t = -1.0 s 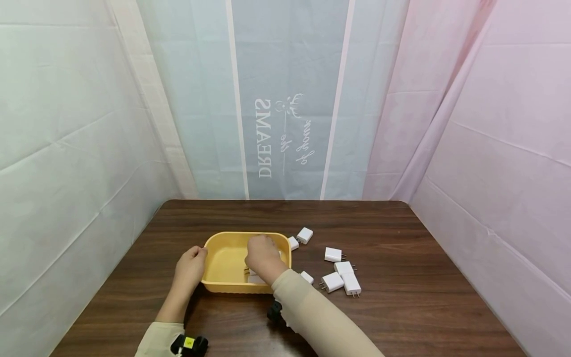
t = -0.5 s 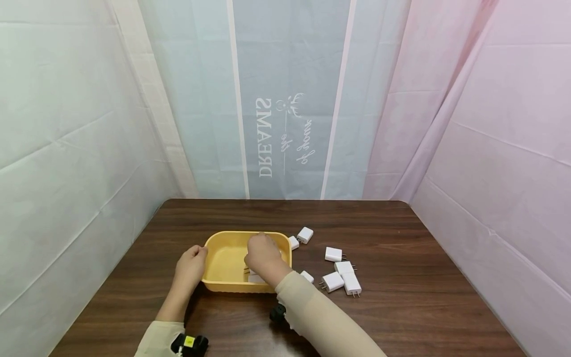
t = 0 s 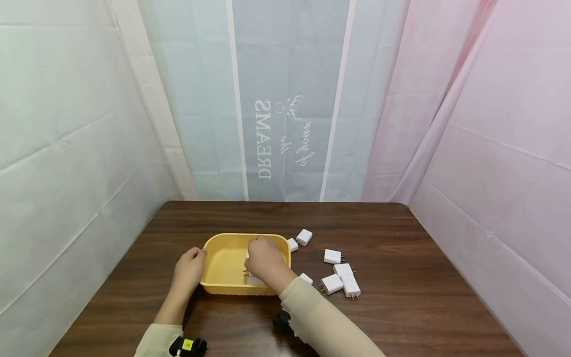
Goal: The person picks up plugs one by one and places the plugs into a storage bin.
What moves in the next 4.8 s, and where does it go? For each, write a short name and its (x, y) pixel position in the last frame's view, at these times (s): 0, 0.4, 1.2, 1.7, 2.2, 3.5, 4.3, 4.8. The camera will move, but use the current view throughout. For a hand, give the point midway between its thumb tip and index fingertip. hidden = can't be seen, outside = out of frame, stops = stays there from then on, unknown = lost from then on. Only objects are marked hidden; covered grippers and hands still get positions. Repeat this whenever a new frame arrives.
white plug charger: (305, 280) (305, 280) hidden hidden hidden (298, 291) stops
right hand: (254, 261) (254, 260) (258, 262) (264, 263) (275, 270) (297, 283) (302, 290) (301, 289)

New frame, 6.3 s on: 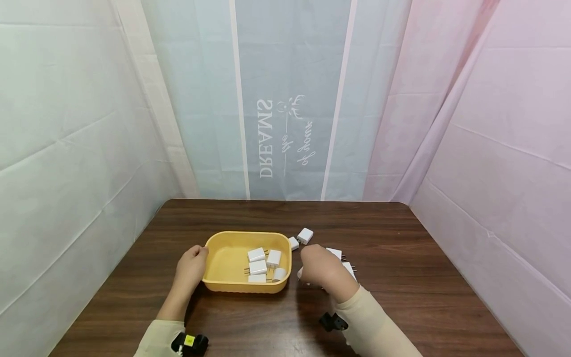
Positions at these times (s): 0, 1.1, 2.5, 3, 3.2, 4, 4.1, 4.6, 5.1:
white plug charger: (302, 274) (288, 263) (256, 263) (248, 263) (245, 264) (236, 268) (235, 270) (233, 272) (232, 274)
right hand: (311, 278) (296, 267) (266, 268) (253, 267) (249, 267) (243, 270) (242, 271) (239, 275) (236, 277)

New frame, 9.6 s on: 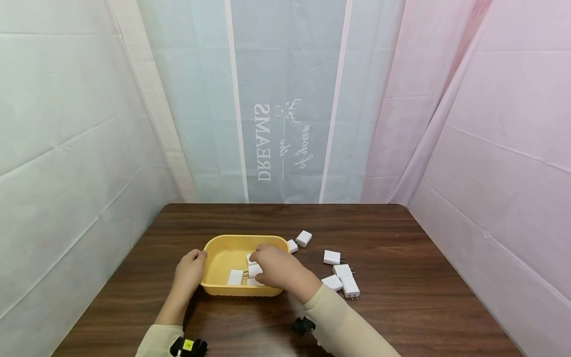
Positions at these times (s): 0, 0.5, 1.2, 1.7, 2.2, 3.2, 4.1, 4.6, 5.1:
right hand: (256, 272) (268, 268) (284, 256) (302, 247) (313, 245) (331, 258) (333, 262) (334, 260) (332, 256)

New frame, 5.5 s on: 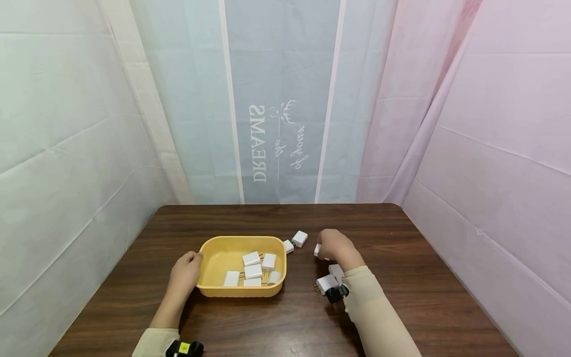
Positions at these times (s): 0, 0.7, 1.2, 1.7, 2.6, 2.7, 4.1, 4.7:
white plug charger: (319, 251) (309, 242) (300, 240) (289, 242) (276, 242) (274, 243) (246, 252) (233, 259)
right hand: (325, 255) (312, 243) (302, 241) (290, 244) (275, 245) (273, 246) (246, 254) (235, 261)

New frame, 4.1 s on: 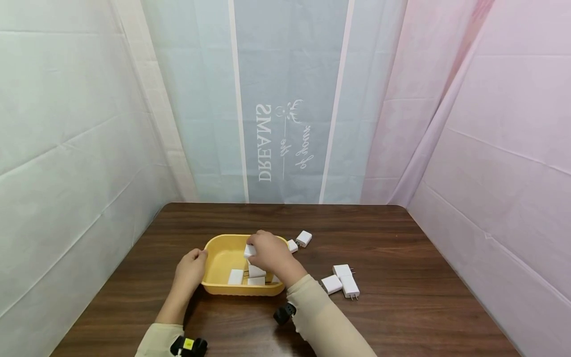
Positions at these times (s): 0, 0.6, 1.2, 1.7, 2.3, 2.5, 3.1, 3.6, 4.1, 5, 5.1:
white plug charger: (251, 251) (237, 258) (231, 261) (229, 263) (229, 264) (229, 265) (229, 265) (230, 265) (234, 263) stops
right hand: (250, 253) (239, 260) (233, 261) (232, 261) (230, 263) (231, 264) (231, 264) (232, 265) (233, 264) (244, 264) (246, 265)

